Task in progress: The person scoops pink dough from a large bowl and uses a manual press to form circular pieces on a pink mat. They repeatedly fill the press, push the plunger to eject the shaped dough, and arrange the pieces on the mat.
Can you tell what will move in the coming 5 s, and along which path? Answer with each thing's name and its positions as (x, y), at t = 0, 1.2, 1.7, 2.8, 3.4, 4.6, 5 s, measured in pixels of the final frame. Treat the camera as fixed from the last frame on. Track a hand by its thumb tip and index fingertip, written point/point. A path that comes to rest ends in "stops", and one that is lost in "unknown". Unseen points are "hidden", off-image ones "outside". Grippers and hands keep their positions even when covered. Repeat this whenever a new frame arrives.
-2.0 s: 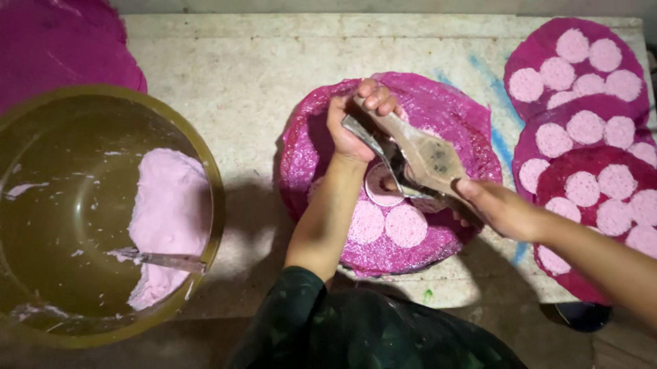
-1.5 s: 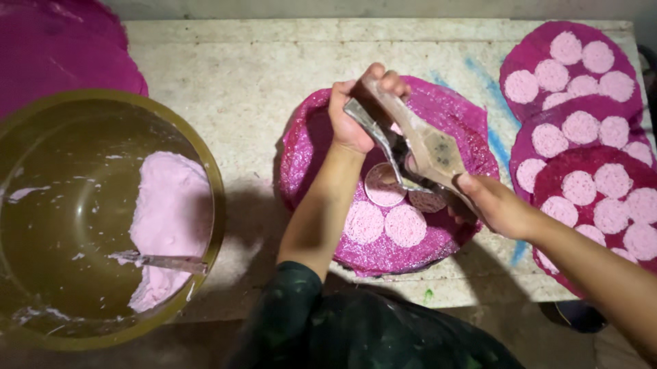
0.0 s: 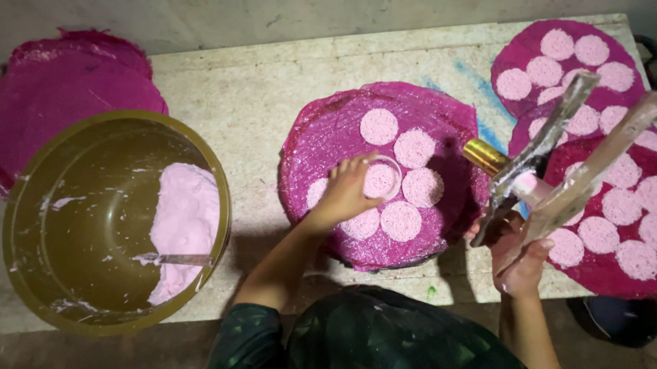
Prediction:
wooden hand press with brass nozzle: (544, 184) (364, 145) (353, 148) (354, 133) (351, 119) (481, 134) (492, 137)
white ring mold: (379, 178) (342, 163) stops
left hand: (382, 201)/(371, 148) (267, 104)/(290, 102) (275, 115)/(285, 117) (276, 93)/(289, 98) (317, 134)/(329, 131) (324, 171)/(328, 146) (323, 172)/(328, 146)
right hand: (549, 247)/(498, 208) (398, 143)/(408, 180) (379, 148)/(401, 175) (382, 134)/(399, 154) (382, 133)/(387, 145) (497, 176)/(458, 165) (506, 182)/(468, 168)

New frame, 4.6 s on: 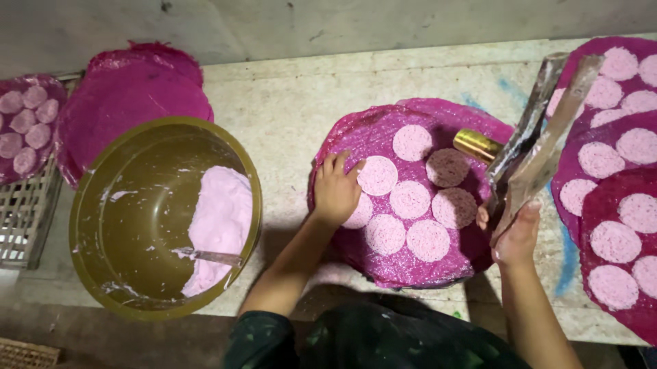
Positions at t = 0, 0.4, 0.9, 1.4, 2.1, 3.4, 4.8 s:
wooden hand press with brass nozzle: (526, 159) (538, 163) (543, 170) (540, 173) (552, 180) (359, 361) (134, 247)
white ring mold: (377, 175) (377, 175) (378, 174) (379, 176) (370, 134) stops
long dough spatula: (209, 256) (209, 256) (209, 256) (209, 256) (209, 256) (209, 256) (215, 214)
left hand: (357, 186)/(362, 161) (356, 187)/(363, 161) (383, 199)/(370, 144) (384, 197)/(372, 149) (369, 136)/(361, 108) (325, 335)/(344, 321) (159, 257)/(152, 257)
right hand: (542, 205)/(498, 190) (551, 213)/(510, 193) (557, 218)/(513, 195) (556, 220)/(511, 199) (561, 232)/(520, 209) outside/(411, 364) (245, 213)/(240, 209)

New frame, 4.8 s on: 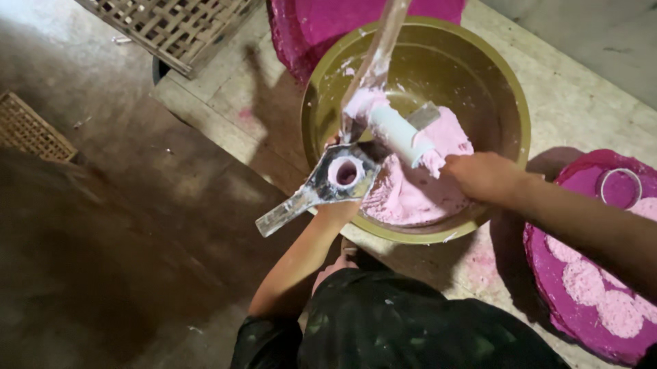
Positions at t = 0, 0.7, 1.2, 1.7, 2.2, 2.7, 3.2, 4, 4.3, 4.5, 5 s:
wooden hand press with brass nozzle: (354, 144) (383, 145) (397, 155) (385, 143) (381, 130) (391, 154) (388, 146) (354, 113) (354, 104) (372, 106) (345, 83)
long dough spatula: (441, 164) (510, 202) (525, 201) (532, 192) (542, 168) (504, 185) (499, 185) (479, 149) (427, 193) (448, 155) (440, 185)
left hand: (372, 169)/(366, 166) (387, 160)/(373, 117) (402, 176)/(416, 153) (392, 158)/(396, 125) (391, 156)/(390, 136) (400, 172)/(401, 152) (390, 164)/(395, 127) (374, 132)/(362, 107) (374, 126)/(351, 84) (378, 121)/(373, 89) (363, 125)/(360, 114)
right hand: (452, 179)/(439, 170) (553, 228)/(520, 203) (543, 221)/(512, 193) (559, 217)/(543, 200) (572, 198)/(538, 173) (512, 202)/(506, 191) (517, 201)/(505, 187) (500, 193)/(480, 146) (439, 203)/(422, 170) (452, 178)/(441, 147) (454, 198)/(447, 163)

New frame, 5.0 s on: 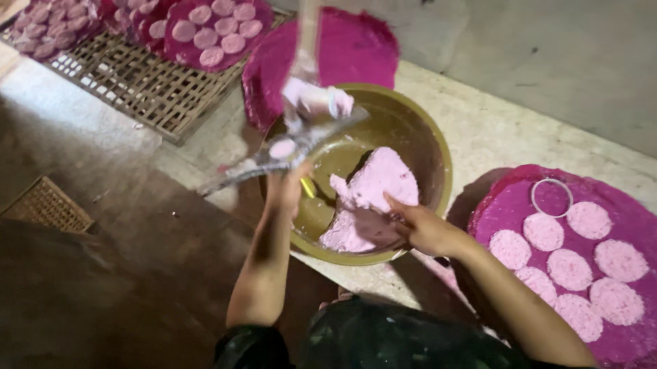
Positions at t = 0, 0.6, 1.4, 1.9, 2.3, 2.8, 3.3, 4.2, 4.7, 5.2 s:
wooden hand press with brass nozzle: (293, 133) (508, 301) (623, 307) outside outside outside (590, 308) (552, 253) (550, 235) (556, 239)
magenta mat with dough rounds: (567, 264) (567, 264) (567, 264) (567, 264) (571, 273) (567, 276) (575, 276) stops
left hand: (311, 165)/(310, 157) (479, 309)/(496, 290) (534, 228)/(534, 198) (467, 175)/(467, 167) (495, 206)/(491, 197) (472, 286)/(460, 256) (521, 204)/(583, 199) (470, 180)/(491, 177) (485, 155)/(501, 160) (492, 165)/(506, 167)
right hand: (395, 219)/(385, 189) (594, 344)/(624, 312) outside/(599, 348) outside outside outside/(613, 349) (638, 362)/(553, 346) (586, 271)/(582, 326) (578, 264)/(563, 285) (589, 266)/(571, 293)

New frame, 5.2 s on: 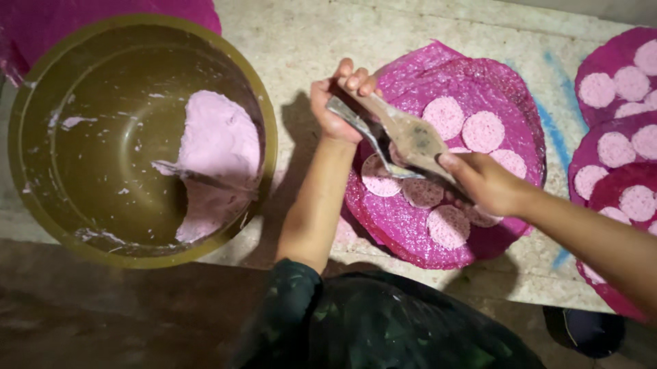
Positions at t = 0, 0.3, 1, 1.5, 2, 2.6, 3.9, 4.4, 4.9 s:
wooden hand press with brass nozzle: (409, 144) (404, 141) (526, 179) (534, 187) (546, 191) (506, 156) (280, 92) stops
white ring mold: (382, 175) (382, 175) (383, 175) (387, 176) (392, 177) (306, 230) (300, 236) stops
magenta mat with dough rounds: (446, 164) (446, 164) (446, 164) (446, 164) (446, 164) (446, 164) (438, 164) (439, 166) (544, 173)
left hand: (329, 82)/(343, 80) (328, 76)/(345, 77) (381, 201)/(374, 138) (382, 200)/(377, 144) (390, 208)/(382, 149) (315, 254)/(297, 205) (346, 157)/(351, 138) (366, 132)/(370, 119) (485, 95)/(503, 72)
right hand: (445, 158)/(442, 184) (441, 158)/(439, 179) (541, 237)/(498, 189) (554, 245)/(502, 204) (563, 253)/(511, 202) (512, 215)/(467, 192) (514, 185)/(528, 178) (523, 176)/(531, 176) outside

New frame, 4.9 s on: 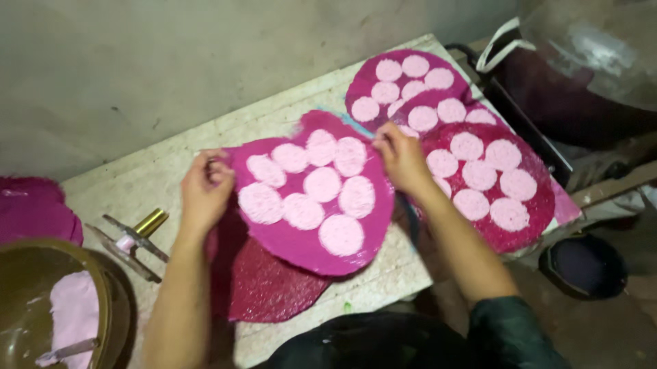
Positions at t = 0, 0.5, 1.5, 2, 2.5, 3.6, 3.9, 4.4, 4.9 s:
wooden hand press with brass nozzle: (129, 243) (129, 243) (129, 243) (135, 181) (350, 186) (269, 210) (235, 231) (230, 236) (214, 233)
white ring mold: (183, 351) (183, 351) (183, 351) (206, 306) (234, 253) stops
magenta mat with dough rounds: (313, 195) (374, 99) (331, 125) stops
dark red round mat: (269, 279) (269, 279) (269, 279) (269, 279) (275, 238) (277, 205) stops
round tray covered with pink sheets: (298, 225) (298, 225) (298, 225) (298, 225) (290, 218) (265, 212) stops
left hand: (231, 172)/(228, 154) (311, 82)/(303, 66) (183, 333)/(169, 329) (200, 306)/(197, 300) (235, 211)/(214, 193) (176, 225)/(193, 204) (129, 236)/(153, 230) (144, 243)/(163, 243) (119, 238)/(144, 239)
right hand: (376, 141)/(378, 138) (425, 49)/(429, 45) (148, 245)/(147, 231) (165, 202)/(156, 206) (361, 243)/(359, 247) (305, 217)/(308, 241) (263, 212)/(304, 232) (248, 223)/(288, 230) (238, 224)/(268, 224)

